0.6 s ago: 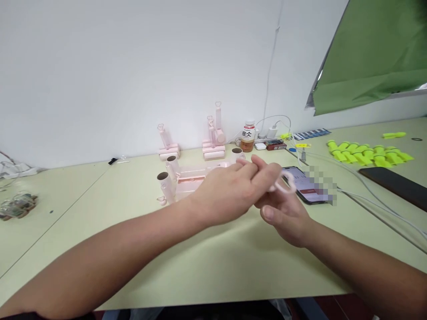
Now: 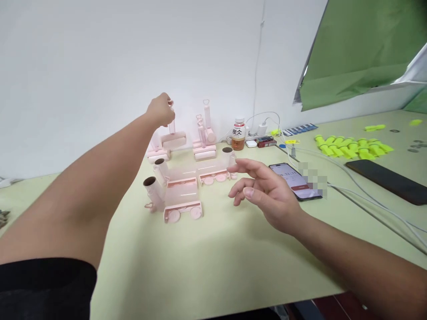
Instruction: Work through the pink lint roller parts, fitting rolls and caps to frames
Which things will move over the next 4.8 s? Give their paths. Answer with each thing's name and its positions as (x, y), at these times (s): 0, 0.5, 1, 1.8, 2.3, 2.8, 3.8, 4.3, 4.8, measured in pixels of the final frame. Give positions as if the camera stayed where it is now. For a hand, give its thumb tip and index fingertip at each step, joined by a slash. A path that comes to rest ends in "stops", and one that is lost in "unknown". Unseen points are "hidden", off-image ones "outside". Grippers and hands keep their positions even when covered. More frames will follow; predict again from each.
pink lint roller with clear handle: (173, 137) (178, 141) (182, 144) stops
translucent pink roller cover: (174, 143) (179, 146) (183, 148) stops
white lint roll: (227, 158) (227, 158) (227, 158) (226, 157) (228, 134) (269, 154) (252, 167) (238, 180) (228, 198)
round pink end cap: (221, 177) (221, 177) (221, 177) (221, 177) (221, 177) hidden hidden (222, 205) (216, 189)
right hand: (243, 188)/(236, 163) (234, 191)/(227, 174) (223, 215)/(218, 219) (223, 222)/(219, 225) (222, 188)/(219, 177) (258, 155)/(258, 144) (242, 166)/(244, 161) (228, 184)/(231, 181) (219, 210)/(220, 202)

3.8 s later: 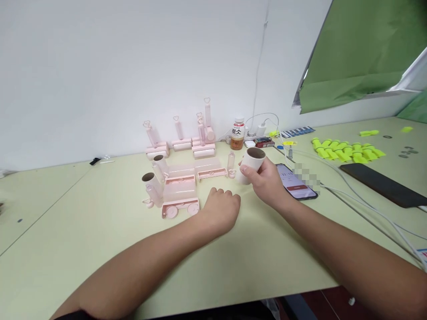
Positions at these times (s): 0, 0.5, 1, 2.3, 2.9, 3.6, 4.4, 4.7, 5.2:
white lint roll: (250, 166) (235, 178) (225, 196) (245, 183) (237, 185) (231, 186) (230, 189) (229, 189) (225, 191)
round pink end cap: hidden (219, 203) (214, 187) hidden (244, 166) (243, 170) hidden hidden hidden
round pink end cap: hidden hidden hidden hidden (212, 215) (204, 223) (194, 233) (200, 226) (201, 193)
left hand: (228, 215)/(233, 207) (220, 199)/(228, 192) (211, 188)/(210, 189) (221, 229)/(215, 228) (213, 218)/(213, 219) (195, 234)/(190, 236) (186, 237)/(188, 239) (199, 233)/(204, 228) (201, 201)/(194, 209)
right hand: (240, 165)/(242, 160) (225, 182)/(228, 179) (216, 207)/(217, 200) (237, 170)/(242, 165) (234, 169)/(239, 168) (231, 172)/(234, 172) (230, 175)/(233, 173) (229, 176)/(231, 174) (228, 181)/(234, 181)

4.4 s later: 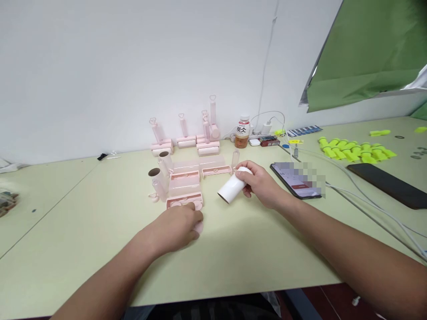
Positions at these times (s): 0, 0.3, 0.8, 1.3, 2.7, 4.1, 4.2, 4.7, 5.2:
white lint roll: (234, 186) (234, 186) (230, 188) (227, 191) (268, 156) (235, 190) (234, 192) (238, 190) hidden
round pink end cap: (198, 228) (204, 222) (205, 189) (205, 189) hidden hidden hidden hidden hidden
pink roller frame: (216, 171) (216, 171) (216, 171) (216, 171) (219, 169) (227, 172) (227, 173) (226, 178) (226, 180)
left hand: (190, 231)/(192, 233) (203, 227)/(208, 223) (206, 197)/(198, 204) (209, 197)/(205, 193) (221, 170)/(221, 168) (233, 173)/(228, 167) (236, 175)/(228, 173) (247, 192)/(229, 181) (243, 196)/(229, 183)
right hand: (234, 172)/(237, 171) (234, 173)/(236, 172) (232, 178)/(238, 179) (233, 182)/(229, 181) (290, 159)/(256, 139) (236, 172)/(221, 181) (234, 174)/(223, 185) (234, 175)/(233, 190) (234, 176)/(236, 191)

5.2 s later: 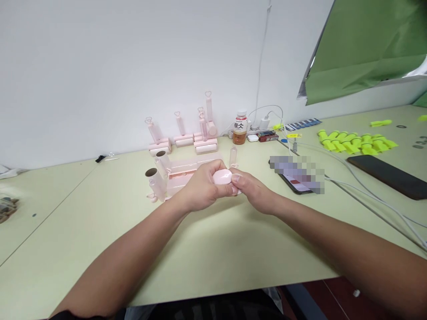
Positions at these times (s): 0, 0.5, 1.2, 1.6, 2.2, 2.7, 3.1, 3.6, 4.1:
white lint roll: hidden hidden (233, 193) (232, 199) (233, 201) (235, 203) (232, 191) (201, 188) (191, 186)
pink roller frame: (222, 178) (221, 181) (217, 180) (219, 192) (220, 196) (222, 200) (221, 194) (189, 195) (179, 189)
left hand: (241, 194)/(225, 181) (241, 194)/(223, 184) (234, 189)/(218, 174) (234, 185)/(228, 178) (233, 184)/(228, 181) (233, 185)/(226, 183) (226, 172)/(224, 166) (200, 182)/(205, 176) (172, 168)/(190, 167)
right hand: (231, 174)/(234, 188) (230, 176)/(235, 188) (232, 171)/(227, 194) (225, 175)/(229, 199) (226, 176)/(230, 202) (225, 179)/(234, 202) (229, 169)/(226, 194) (225, 176)/(226, 176) (223, 173)/(226, 158)

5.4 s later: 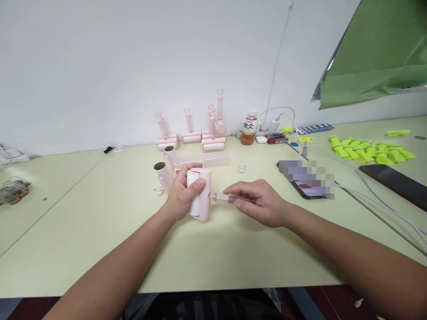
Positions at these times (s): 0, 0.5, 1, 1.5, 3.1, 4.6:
white lint roll: (193, 194) (196, 194) (190, 188) (187, 185) (224, 168) hidden
pink roller frame: (205, 195) (207, 196) (201, 188) (198, 184) (235, 165) hidden
clear pink handle tube: (228, 197) (229, 198) (226, 186) (221, 179) (259, 160) hidden
pink heart-loop handle cap: (242, 169) (242, 169) (242, 171) (242, 174) (305, 153) (300, 149)
left hand: (205, 179)/(201, 167) (210, 181)/(204, 171) (204, 171)/(194, 165) (198, 166)/(188, 164) (213, 144)/(218, 146) (271, 168)/(274, 155)
right hand: (235, 203)/(224, 199) (233, 202)/(224, 199) (241, 168)/(235, 163) (241, 170)/(243, 169) (286, 148)/(273, 154) (280, 148)/(264, 155)

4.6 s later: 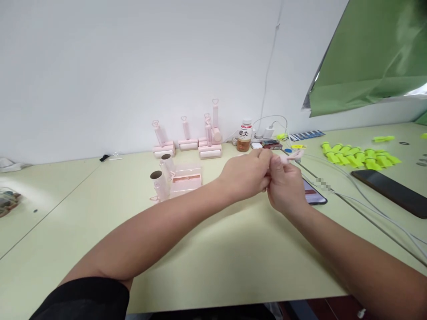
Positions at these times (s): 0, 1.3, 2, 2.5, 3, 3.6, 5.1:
pink heart-loop handle cap: (292, 156) (185, 122) stops
white lint roll: (160, 184) (160, 184) (160, 183) (183, 160) (239, 187) (225, 208) (225, 213)
round pink end cap: (198, 208) (198, 208) (198, 208) (198, 208) (199, 209) (196, 200) (212, 206)
left hand: (266, 175)/(268, 162) (186, 133)/(178, 132) (152, 184)/(154, 180) (171, 169)/(166, 171) (193, 215)/(191, 222) (196, 191)/(203, 188) (212, 213)/(213, 201)
right hand: (273, 156)/(259, 162) (238, 178)/(233, 172) (233, 184)/(230, 181) (228, 196)/(225, 174) (228, 196)/(229, 184) (219, 226)/(217, 211) (218, 231)/(215, 215)

